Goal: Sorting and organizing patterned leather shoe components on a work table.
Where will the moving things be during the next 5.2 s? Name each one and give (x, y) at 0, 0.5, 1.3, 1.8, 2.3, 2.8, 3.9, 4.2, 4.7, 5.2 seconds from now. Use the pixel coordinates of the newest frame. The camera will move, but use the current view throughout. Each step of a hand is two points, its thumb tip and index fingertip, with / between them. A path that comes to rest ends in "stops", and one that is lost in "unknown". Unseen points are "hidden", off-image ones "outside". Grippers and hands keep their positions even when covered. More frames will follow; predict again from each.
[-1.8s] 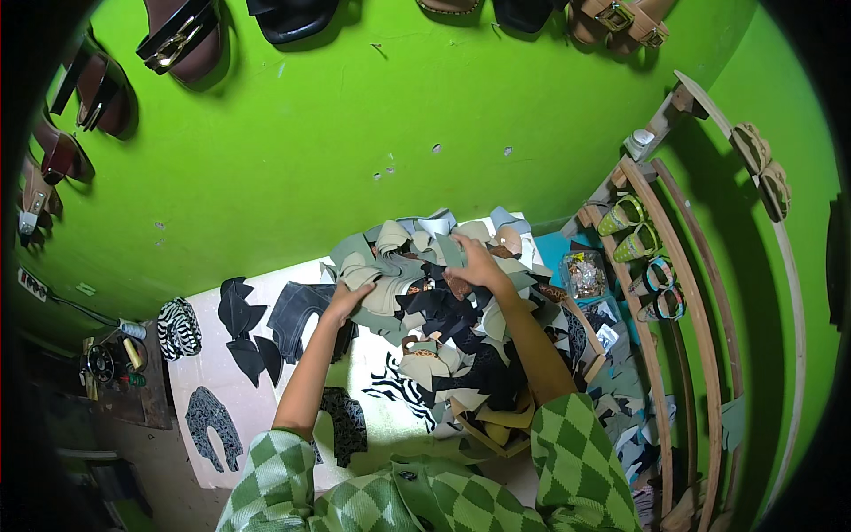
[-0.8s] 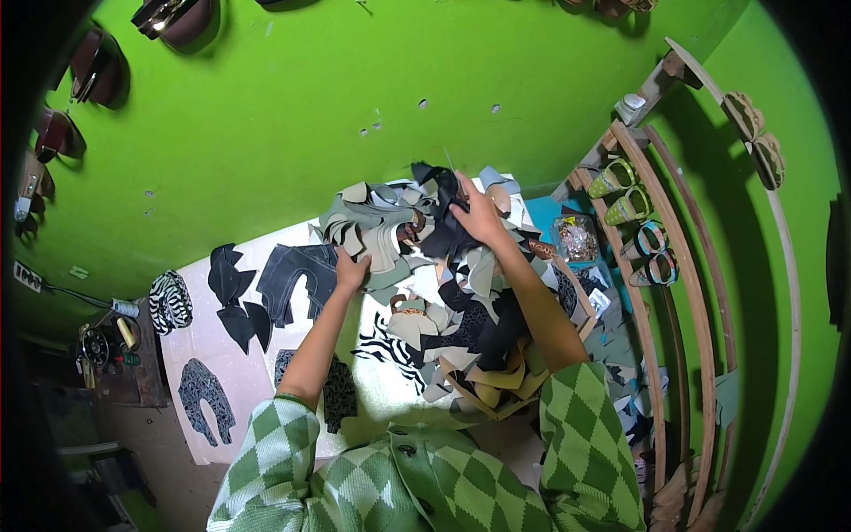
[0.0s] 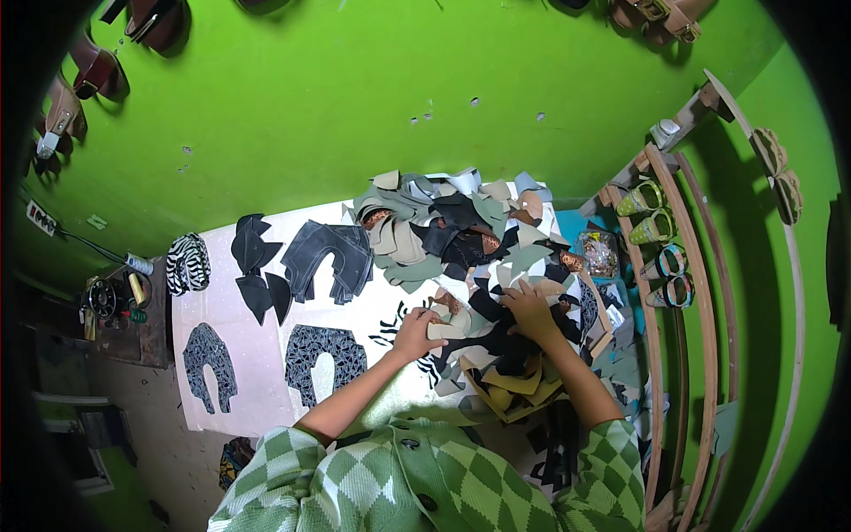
bunch of black and beige leather scraps: (479, 319) (469, 240) (469, 201) (471, 186) (453, 210) (448, 218) stops
bunch of tan and gold leather scraps: (519, 383) (519, 383) (519, 383) (519, 383) (519, 383) (519, 383) (570, 350) (621, 342) (597, 344) (567, 409)
left hand: (445, 342)/(435, 316) (422, 224)/(407, 212) (452, 206)/(429, 172) (396, 178)/(399, 162) (386, 228)/(414, 220) (476, 339)/(469, 300) (480, 341)/(485, 323) (482, 343)/(484, 326) (481, 338)/(483, 321) (474, 347)/(478, 323)
right hand: (512, 332)/(503, 302) (521, 234)/(514, 215) (495, 162)/(510, 174) (536, 135)/(543, 156) (519, 198)/(509, 185) (524, 360)/(558, 317) (574, 340)/(590, 319) (610, 296)/(633, 274) (583, 315)/(604, 295) (553, 326)/(587, 308)

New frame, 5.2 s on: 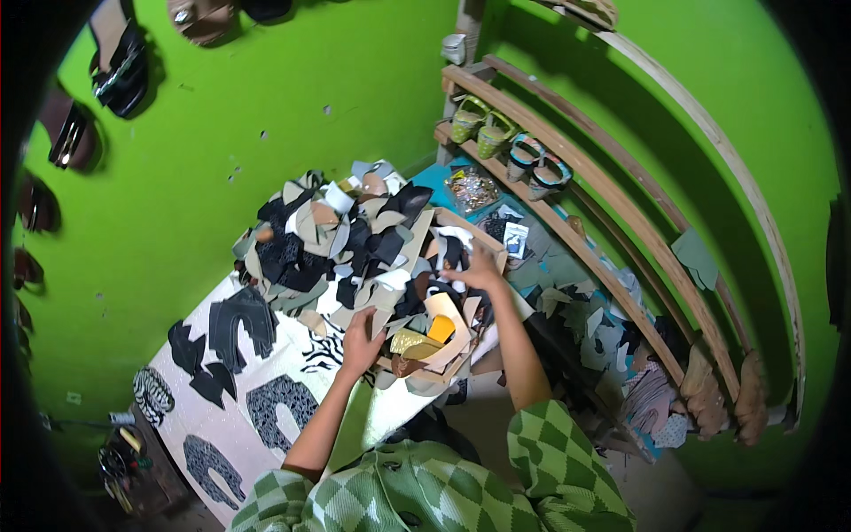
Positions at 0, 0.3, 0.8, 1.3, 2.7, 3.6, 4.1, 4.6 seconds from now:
bunch of tan and gold leather scraps: (432, 332) (432, 332) (432, 332) (432, 332) (432, 332) (437, 304) (441, 296) (421, 317)
brown leopard-print leather piece: hidden (470, 278) (470, 278) (465, 281) (463, 262) (449, 246) hidden hidden
gray patterned U-shaped shoe upper: hidden hidden hidden hidden (383, 277) (314, 315) (337, 361) (318, 363)
left hand: (382, 333)/(373, 311) (380, 335)/(372, 313) (376, 337)/(370, 314) (375, 338)/(370, 316) (366, 272)/(366, 270) (299, 310)/(303, 309) (321, 355)/(313, 341) (296, 358)/(288, 345)
right hand: (447, 275)/(471, 241) (433, 299)/(434, 273) (421, 342)/(404, 320) (454, 315)/(462, 298) (469, 267)/(469, 259) (455, 290)/(458, 281) (467, 257)/(466, 247) (421, 297)/(423, 253)

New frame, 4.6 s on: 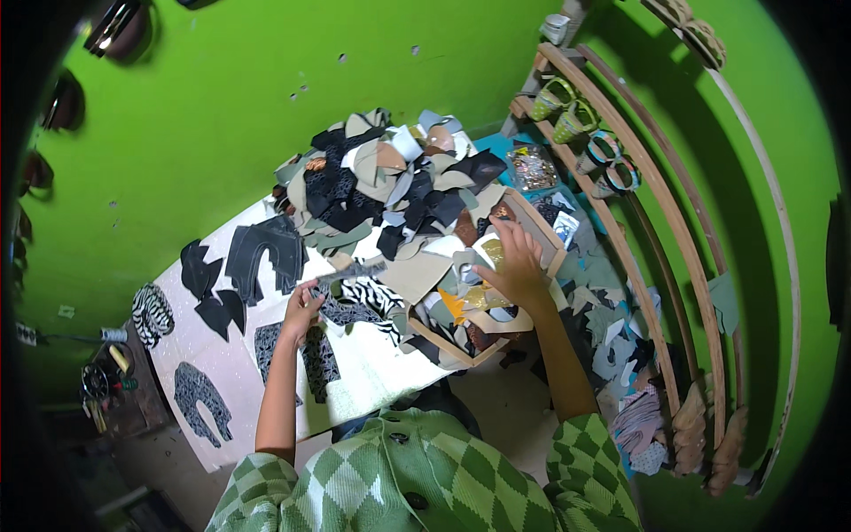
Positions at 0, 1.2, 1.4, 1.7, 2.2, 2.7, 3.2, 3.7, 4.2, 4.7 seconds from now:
gray patterned U-shaped shoe upper: (346, 309) (288, 371) (281, 374) (276, 379) (273, 406) (287, 368) (285, 353) (287, 348) (321, 313) (315, 315)
stack of gray patterned shoe uppers: (300, 350) (300, 350) (300, 350) (300, 350) (300, 350) (300, 350) (292, 339) (293, 339) (328, 306) (321, 310)
left hand: (324, 299)/(317, 283) (280, 363)/(280, 356) (273, 361)/(268, 349) (267, 360)/(273, 356) (240, 332)/(246, 330) (294, 351)/(300, 337) (283, 359)/(264, 348) (293, 358)/(274, 354) (287, 344)/(283, 338) (281, 339)/(271, 326)
right hand: (481, 266)/(496, 222) (333, 345)/(332, 346) (329, 345)/(328, 344) (322, 360)/(321, 354) (321, 372)/(318, 367) (337, 359)/(338, 350) (325, 352)/(332, 330) (314, 352)/(333, 327) (356, 310)/(370, 294) (337, 306)/(333, 280)

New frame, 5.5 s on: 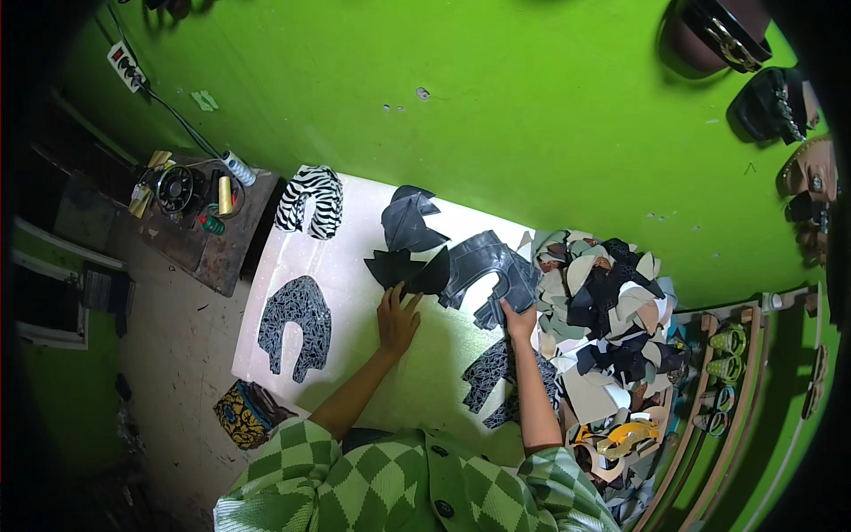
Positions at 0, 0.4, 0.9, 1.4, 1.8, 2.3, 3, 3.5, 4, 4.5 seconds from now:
stack of black U-shaped shoe uppers: (491, 269) (490, 269) (482, 288) stops
stack of black leather toe caps: (407, 270) (407, 260) (398, 250) stops
black U-shaped leather shoe upper: hidden hidden (480, 285) (479, 286) (407, 353) (399, 357) stops
black leather toe cap: hidden hidden hidden hidden hidden hidden (394, 264) (403, 317) (418, 329) (413, 331)
left hand: (416, 313)/(420, 294) (409, 286)/(413, 269) (428, 284)/(420, 269) (447, 302)/(442, 297) (369, 365)/(363, 358) (370, 332)/(365, 315) (374, 279)/(373, 275) (375, 302)/(382, 299) (392, 334)/(392, 328) (389, 332)/(381, 325)
right hand: (502, 300)/(525, 296) (508, 299)/(525, 292) (508, 313)/(534, 288) (511, 306)/(518, 307) (433, 354)/(439, 349) (420, 342)/(420, 329) (388, 288)/(401, 287) (416, 327)/(419, 313) (437, 347)/(444, 346) (436, 349)/(440, 349)

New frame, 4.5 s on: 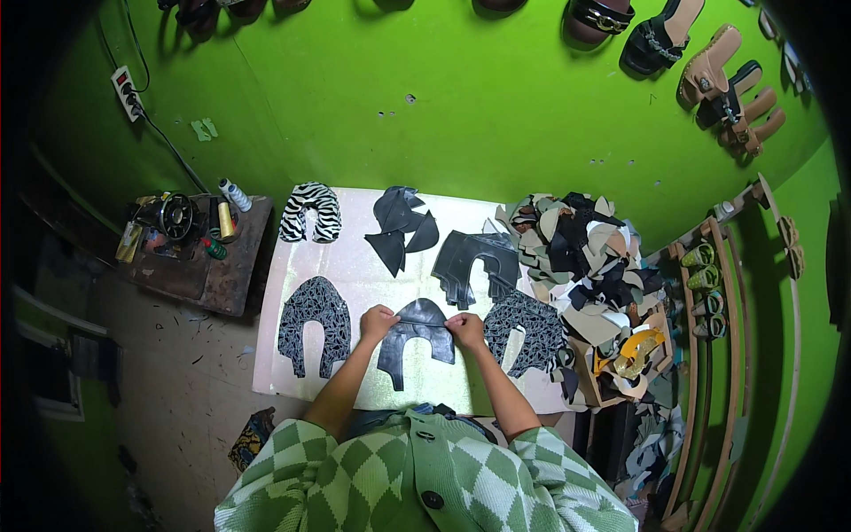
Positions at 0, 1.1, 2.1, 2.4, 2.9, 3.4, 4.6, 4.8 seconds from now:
black U-shaped leather shoe upper: (416, 339) (416, 339) (416, 339) (416, 339) (416, 339) (418, 336) (342, 328) (322, 321)
black leather toe cap: (422, 313) (422, 314) (422, 318) (420, 316) (421, 313) (420, 312) (351, 296) (332, 291)
left hand: (400, 319)/(391, 315) (407, 339)/(412, 324) (416, 351)/(416, 325) (416, 351)/(416, 325) (416, 350)/(419, 326) (398, 320)/(387, 315) (326, 308)/(325, 304) (307, 301)/(303, 297)
right hand: (446, 323)/(450, 324) (436, 342)/(431, 325) (433, 348)/(428, 330) (437, 349)/(429, 330) (447, 348)/(438, 327) (445, 328)/(454, 322) (375, 314)/(376, 315) (351, 307)/(354, 308)

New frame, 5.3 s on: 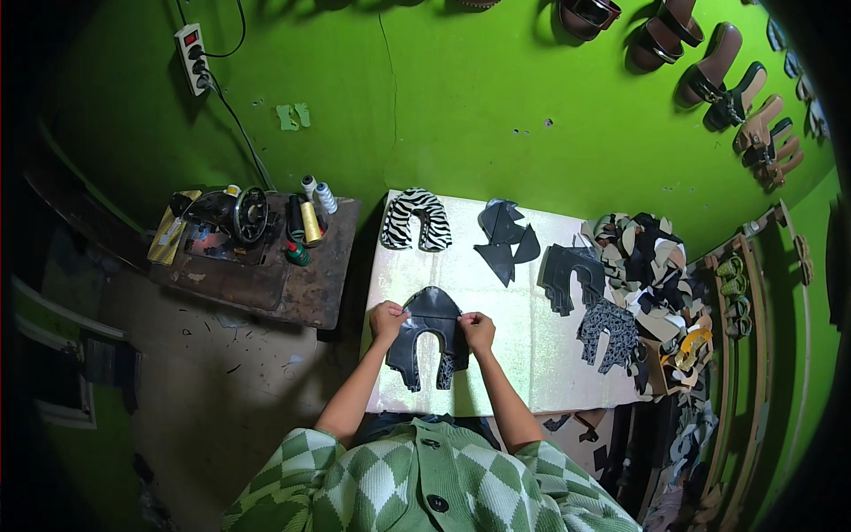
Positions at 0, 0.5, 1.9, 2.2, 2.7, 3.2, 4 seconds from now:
black U-shaped leather shoe upper: hidden hidden (572, 267) (573, 264) (574, 268) (515, 315) (502, 328)
left hand: (410, 315)/(399, 311) (415, 325)/(412, 309) (465, 290)/(467, 278) (489, 297)/(491, 286) (498, 303)/(501, 291) (488, 321)/(480, 307) (472, 325)/(468, 315)
right hand: (460, 318)/(464, 319) (457, 326)/(460, 311) (533, 295)/(544, 278) (542, 291)/(557, 280) (559, 296)/(568, 287) (512, 348)/(515, 344) (497, 287)/(508, 281)

